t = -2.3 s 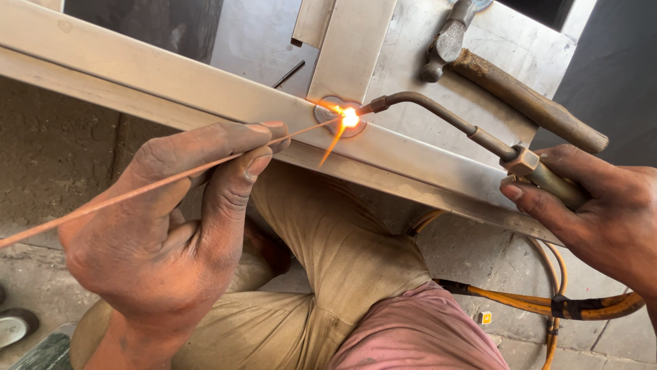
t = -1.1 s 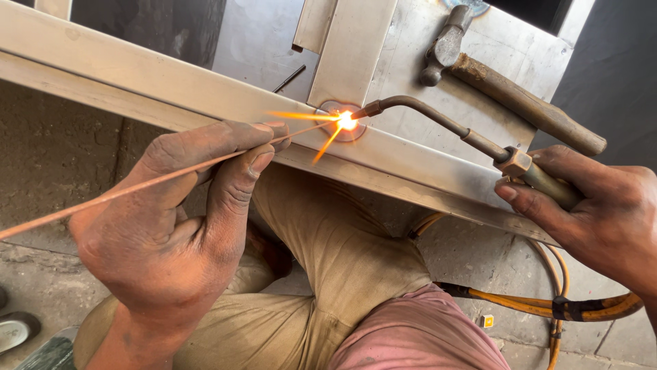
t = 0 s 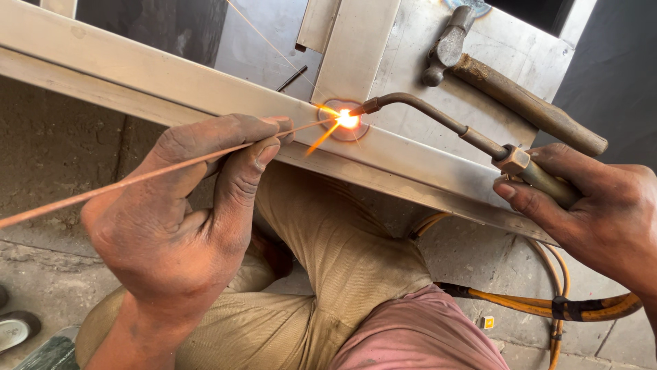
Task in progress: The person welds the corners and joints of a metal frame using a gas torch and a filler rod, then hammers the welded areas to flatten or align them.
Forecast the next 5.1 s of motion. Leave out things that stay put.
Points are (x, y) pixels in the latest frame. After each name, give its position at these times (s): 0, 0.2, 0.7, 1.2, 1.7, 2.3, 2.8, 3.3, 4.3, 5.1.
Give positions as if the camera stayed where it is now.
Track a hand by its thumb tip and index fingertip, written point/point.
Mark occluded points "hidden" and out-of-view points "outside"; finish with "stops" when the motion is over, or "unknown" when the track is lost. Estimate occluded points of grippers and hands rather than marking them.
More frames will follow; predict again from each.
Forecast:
brass gas welding torch: (485, 144) (485, 143) (486, 142) (480, 141) (515, 126) (483, 145) (472, 150) (474, 151) (480, 151) (517, 111)
thin copper-coloured filler rod: (167, 170) (168, 170) (166, 169) (166, 162) (150, 192) (206, 197) (210, 197) (210, 202) (192, 156) hidden
left hand: (270, 142)/(259, 123) (274, 141)/(264, 122) (273, 139)/(261, 124) (265, 134)/(252, 123) (255, 141)/(232, 126) (285, 158)/(264, 137) (284, 165)/(266, 140) (281, 163)/(265, 138) (184, 195)/(151, 175) (122, 177)/(93, 129)
right hand: (500, 189)/(519, 171) (505, 190)/(520, 172) (504, 190)/(521, 172) (499, 190)/(520, 169) (521, 179)/(535, 164) (500, 196)/(510, 177) (492, 202)/(504, 182) (494, 201)/(503, 183) (505, 202)/(507, 181) (521, 171)/(523, 147)

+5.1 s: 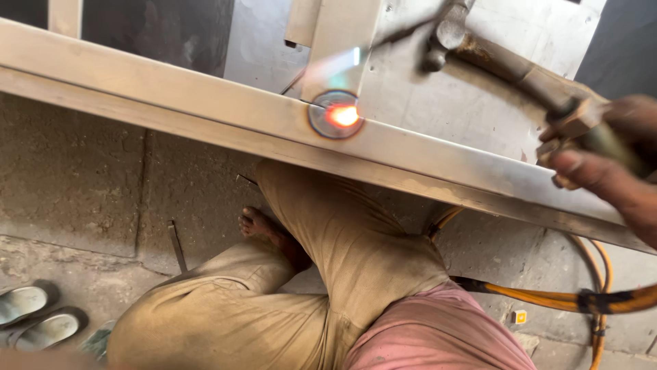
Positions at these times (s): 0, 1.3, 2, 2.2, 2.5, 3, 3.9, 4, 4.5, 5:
brass gas welding torch: (534, 90) (251, 358) outside (231, 326) (250, 347) outside outside outside (246, 343) (270, 360)
thin copper-coloured filler rod: hidden (375, 339) outside (319, 340) (333, 329) (334, 309) (306, 305) (292, 340) (348, 364) outside
ball-peen hammer with wooden handle: (518, 70) (483, 126) outside outside outside outside (259, 59) outside (439, 77) (527, 22)
left hand: (107, 185)/(80, 141) outside/(377, 322) outside/(337, 321) (313, 339)/(324, 284) (326, 320)/(328, 274) (323, 328)/(333, 277) (287, 336)/(304, 281) (272, 349)/(298, 290) outside/(363, 312) outside/(378, 339)
right hand: (539, 156)/(543, 129) (525, 153)/(518, 108) outside outside outside/(276, 3) (231, 2)/(260, 20) (264, 16)/(261, 35) outside (504, 127)/(459, 69) (470, 116)/(427, 74)

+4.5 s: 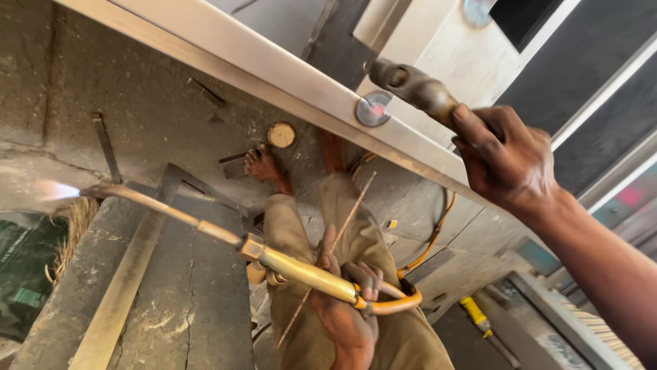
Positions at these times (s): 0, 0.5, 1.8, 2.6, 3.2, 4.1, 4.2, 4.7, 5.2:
brass gas welding torch: (248, 246) (257, 256) (278, 252) (287, 249) (286, 256) (423, 166) (419, 172) (404, 178) (403, 181)
thin copper-coloured filler rod: (324, 259) (325, 271) (339, 273) (343, 273) (344, 274) (206, 215) (256, 194) (263, 187) (258, 183)
ball-peen hammer with wooden handle: (448, 111) (514, 124) (439, 127) (495, 92) (484, 103) (499, 101) stops
left hand: (321, 263)/(334, 229) (322, 271)/(333, 243) (342, 271)/(347, 246) (347, 269)/(351, 244) (346, 273)/(351, 246) (241, 198)/(228, 178) (293, 163)/(279, 145) (328, 143)/(322, 124) (323, 144)/(314, 134)
right hand: (458, 135)/(457, 106) (448, 129)/(440, 103) (439, 135)/(423, 113) (450, 86)/(428, 54) (472, 117)/(479, 79) (410, 206)/(418, 183) (409, 209)/(418, 187) (398, 214)/(411, 201) (397, 215)/(410, 201)

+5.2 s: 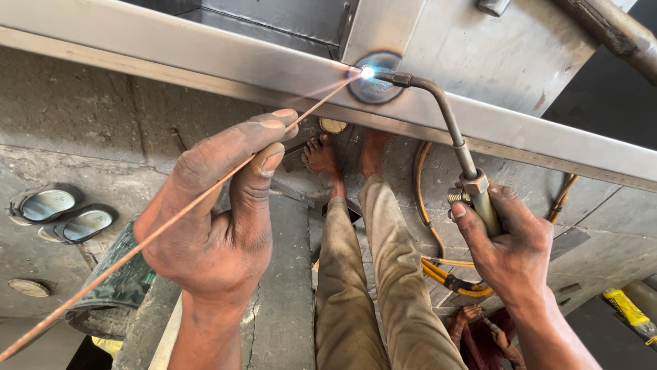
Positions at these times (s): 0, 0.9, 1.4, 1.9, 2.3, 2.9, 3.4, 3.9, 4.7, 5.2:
brass gas welding torch: (465, 161) (456, 154) (454, 152) (453, 153) (454, 152) (452, 150) (451, 148) (463, 150) (464, 163) (463, 163)
thin copper-coloured filler rod: (183, 213) (175, 185) (176, 178) (174, 179) (174, 179) (173, 175) (175, 170) (178, 161) (201, 198) (203, 194)
left hand: (278, 147)/(262, 136) (250, 138)/(229, 132) (250, 134)/(228, 128) (249, 135)/(228, 130) (250, 132)/(232, 127) (247, 129)/(230, 124) (249, 130)/(232, 125) (213, 145)/(189, 120) (284, 143)/(264, 134) (279, 144)/(255, 134)
right hand: (458, 207)/(477, 187) (448, 202)/(466, 183) (448, 201)/(465, 182) (445, 200)/(463, 181) (446, 200)/(464, 182) (445, 198)/(464, 179) (445, 197)/(462, 177) (452, 201)/(467, 181) (454, 209)/(473, 193) (454, 208)/(472, 193)

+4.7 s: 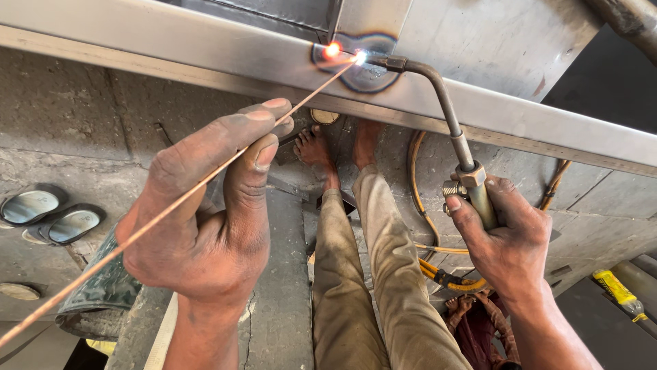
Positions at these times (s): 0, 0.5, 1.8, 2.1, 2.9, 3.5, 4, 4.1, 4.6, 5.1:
brass gas welding torch: (462, 152) (461, 152) (372, 169) (271, 256) (268, 277) (274, 264) (425, 159) (438, 149) (475, 134) (463, 144)
thin copper-coloured filler rod: (180, 200) (181, 196) (433, 201) (361, 255) (352, 268) (350, 268) (424, 244) (413, 244) (169, 212) (167, 190)
ball-peen hammer with wooden handle: (624, 14) (624, 14) (624, 14) outside (461, 130) (488, 91) (586, 7) stops
left hand: (271, 136)/(248, 127) (265, 137)/(238, 128) (412, 235)/(415, 227) (376, 284)/(374, 243) (339, 286)/(360, 249) (347, 285)/(360, 248) (433, 247)/(452, 245) (420, 239)/(435, 223) (287, 131)/(267, 108) (273, 118)/(254, 109)
right hand: (452, 200)/(471, 183) (452, 199)/(470, 183) (415, 250)/(442, 226) outside (468, 107)/(465, 88) (498, 101)/(508, 62) (425, 253)/(439, 193) (436, 236)/(441, 192) (465, 189)/(479, 167) (456, 195)/(470, 178)

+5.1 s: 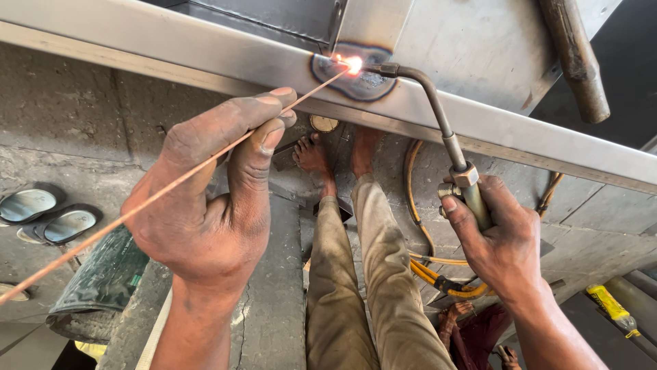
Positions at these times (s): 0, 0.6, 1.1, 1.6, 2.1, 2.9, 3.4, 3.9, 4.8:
thin copper-coloured filler rod: (174, 183) (179, 179) (181, 177) (179, 175) (177, 173) (177, 171) (176, 168) (172, 165) (174, 171)
left hand: (276, 120)/(258, 111) (274, 119)/(257, 114) (274, 118)/(257, 112) (275, 115)/(257, 110) (275, 114)/(257, 108) (275, 114)/(258, 105) (274, 112)/(256, 105) (269, 108)/(247, 102) (262, 118)/(236, 113)

